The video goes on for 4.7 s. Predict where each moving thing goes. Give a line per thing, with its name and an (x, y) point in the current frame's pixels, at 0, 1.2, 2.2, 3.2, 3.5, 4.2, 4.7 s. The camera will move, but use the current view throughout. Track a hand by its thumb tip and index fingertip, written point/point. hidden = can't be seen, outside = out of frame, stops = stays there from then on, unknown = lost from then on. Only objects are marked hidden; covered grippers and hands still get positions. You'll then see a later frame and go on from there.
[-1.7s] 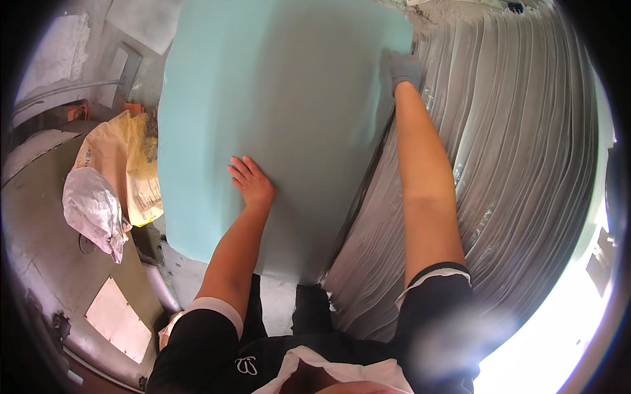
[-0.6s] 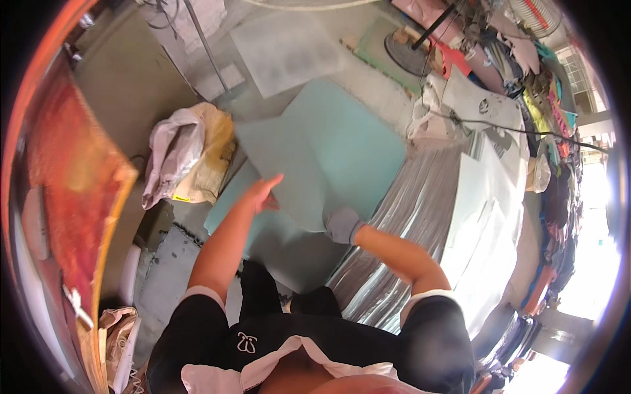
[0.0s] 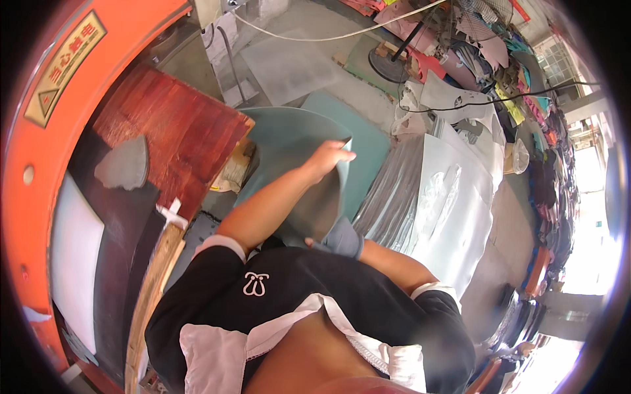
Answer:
large teal sheet: (301, 167) (317, 360) (109, 335) (107, 319) (104, 327) (90, 289) (91, 269)
left hand: (354, 154)/(351, 159) (285, 325)/(284, 313) outside (130, 382)/(127, 379) (139, 393)/outside (103, 318)/(90, 307) (91, 313)/(81, 305)
right hand: (309, 239)/(311, 235) (416, 379)/(429, 346) (135, 283)/(134, 264) (144, 259)/(142, 243) (145, 257)/(141, 242) (114, 288)/(98, 274) (81, 235)/(75, 216)

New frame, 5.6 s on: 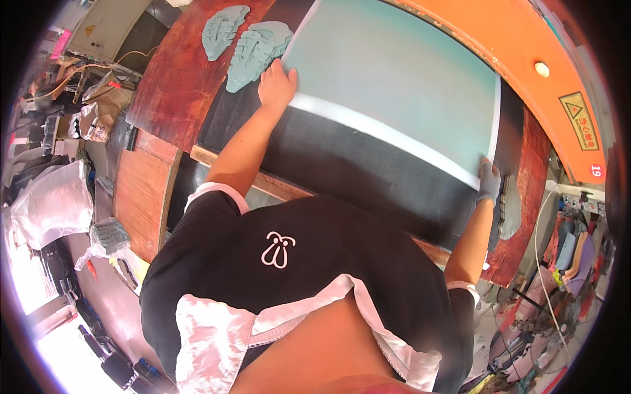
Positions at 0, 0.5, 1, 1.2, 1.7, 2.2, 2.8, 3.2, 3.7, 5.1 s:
large teal sheet: (394, 84) (394, 86) (383, 92) (386, 91) (387, 92) (389, 97) (399, 101) stops
grey-brown cutting die: (510, 207) (510, 207) (510, 207) (510, 207) (510, 207) (510, 207) (519, 198) (522, 200) (539, 182) (301, 89)
red wooden sliding press table with black mat: (360, 167) (359, 174) (344, 181) (341, 177) (357, 190) stops
left hand: (294, 71)/(277, 61) (295, 95)/(279, 81) (285, 118)/(270, 104) (287, 118)/(271, 103) (288, 121)/(272, 103) (289, 121)/(274, 97) (368, 154)/(377, 132) (360, 153)/(370, 130) (355, 134)/(359, 119) (309, 53)/(319, 48)
right hand: (483, 160)/(483, 164) (488, 177)/(484, 179) (470, 201)/(477, 209) (470, 198)/(479, 206) (468, 204)/(471, 199) (467, 205)/(473, 200) (497, 202)/(517, 191) (494, 208)/(512, 187) (511, 184)/(541, 156) (296, 141)/(321, 102)

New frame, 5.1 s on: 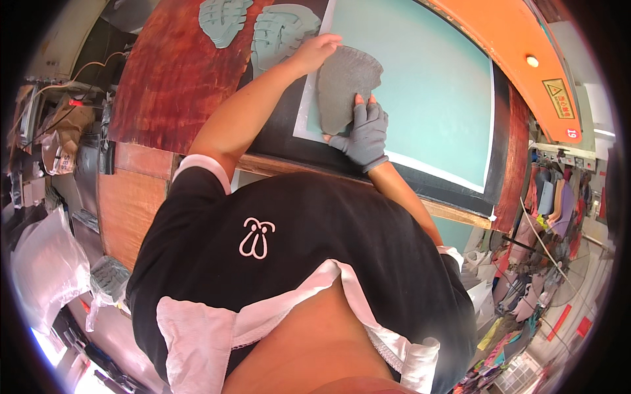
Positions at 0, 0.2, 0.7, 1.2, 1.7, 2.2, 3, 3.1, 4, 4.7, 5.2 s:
grey-brown cutting die: (347, 87) (347, 85) (349, 85) (351, 68) (351, 68) (351, 68) (351, 68) (351, 68) (351, 68) (357, 72) (403, 86)
red wooden sliding press table with black mat: (380, 177) (380, 177) (380, 177) (362, 151) (383, 78) (406, 40) (388, 27) (388, 37) (365, 147) (364, 158) (364, 158)
left hand: (335, 45)/(340, 40) (333, 37)/(340, 39) (338, 34)/(340, 35) (292, 134)/(294, 126) (339, 57)/(332, 54) (349, 5)/(343, 6) (352, 8)/(342, 8) (350, 16)/(340, 15) (319, 142)/(315, 138) (310, 106)/(314, 92) (307, 100)/(312, 84)
right hand: (332, 138)/(361, 98) (332, 137)/(361, 94) (336, 138)/(357, 98) (403, 173)/(412, 169) (420, 86)/(424, 92) (529, 70)/(523, 69) (444, 57)/(446, 63) (444, 64)/(445, 69) (394, 102)/(415, 89) (343, 84)/(367, 60) (375, 100)/(402, 85)

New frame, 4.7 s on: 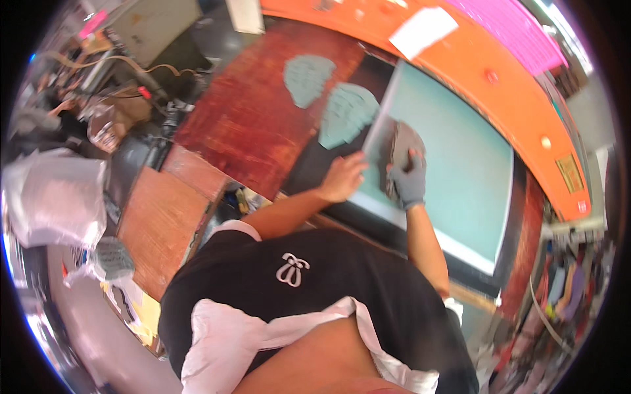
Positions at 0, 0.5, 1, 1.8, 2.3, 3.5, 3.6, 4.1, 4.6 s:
grey-brown cutting die: (404, 156) (438, 172) (439, 165) (444, 157) stops
red wooden sliding press table with black mat: (394, 236) (394, 236) (394, 236) (400, 221) (411, 203) (426, 163) (423, 166) (405, 222) (381, 256)
left hand: (360, 179)/(366, 167) (359, 173)/(365, 159) (385, 203)/(394, 189) (386, 192)/(398, 176) (390, 183)/(391, 170) (385, 174)/(380, 160) (387, 175)/(381, 161) (369, 251)/(366, 239) (359, 289)/(356, 276)
right hand: (391, 164)/(413, 147) (414, 182)/(438, 172) (416, 173)/(441, 164) (430, 240)/(435, 239) (431, 219)/(433, 222) (443, 200)/(449, 198) (448, 197)/(449, 199) (434, 259)/(434, 262) (406, 249)/(430, 238)

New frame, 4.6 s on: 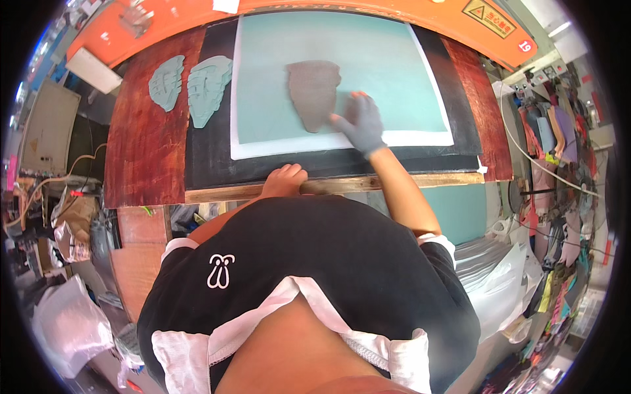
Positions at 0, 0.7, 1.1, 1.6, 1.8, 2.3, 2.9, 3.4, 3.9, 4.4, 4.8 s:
grey-brown cutting die: (314, 92) (354, 97) (368, 104) stops
red wooden sliding press table with black mat: (330, 164) (338, 182) (338, 182) (338, 182) (338, 182) (338, 160) (335, 133) (318, 197) (311, 219) (323, 275) (329, 313)
left hand: (313, 196)/(299, 183) (298, 166)/(295, 148) (298, 164)/(295, 146) (301, 159)/(296, 138) (302, 163)/(295, 136) (300, 148)/(293, 124) (331, 170)/(316, 160) (317, 268)/(302, 259) (314, 297)/(301, 287) (324, 358)/(314, 350) (327, 385)/(319, 378)
right hand: (335, 121)/(355, 97) (343, 108)/(359, 89) (352, 121)/(369, 99) (356, 109)/(376, 91) (396, 118)/(406, 112) (387, 163)/(391, 165) (462, 100)/(458, 98) (396, 245)/(399, 240) (394, 271)/(396, 268) (395, 331)/(398, 329) (351, 352)/(369, 341)

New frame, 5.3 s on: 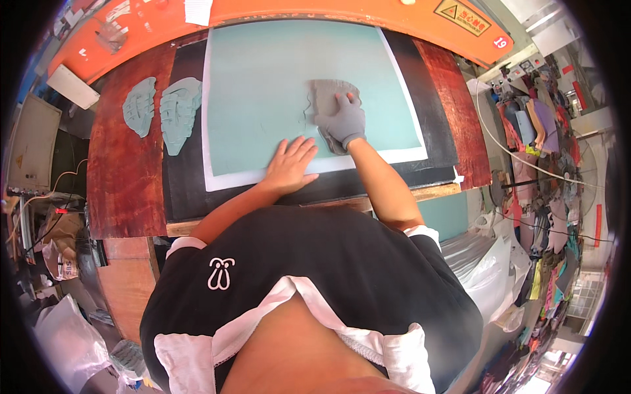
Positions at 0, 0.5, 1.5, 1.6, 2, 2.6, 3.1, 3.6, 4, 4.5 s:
grey-brown cutting die: (334, 110) (377, 102) (378, 90) stops
red wooden sliding press table with black mat: (320, 187) (320, 187) (320, 187) (320, 187) (318, 170) (308, 128) (303, 105) (301, 99) (309, 111) (322, 191)
left hand: (314, 177)/(314, 150) (311, 168)/(310, 143) (312, 154)/(313, 129) (313, 153)/(315, 129) (312, 145)/(316, 122) (313, 167)/(303, 156) (306, 143)/(295, 134) (299, 139)/(288, 126) (308, 164)/(297, 151) (331, 264)/(322, 254)
right hand: (318, 120)/(340, 97) (367, 105)/(383, 89) (401, 128)/(408, 125) (389, 150)/(395, 148) (378, 157)/(382, 159) (371, 132)/(373, 135) (395, 105)/(395, 106) (352, 132)/(362, 118) (359, 153)/(368, 142) (377, 243)/(390, 234)

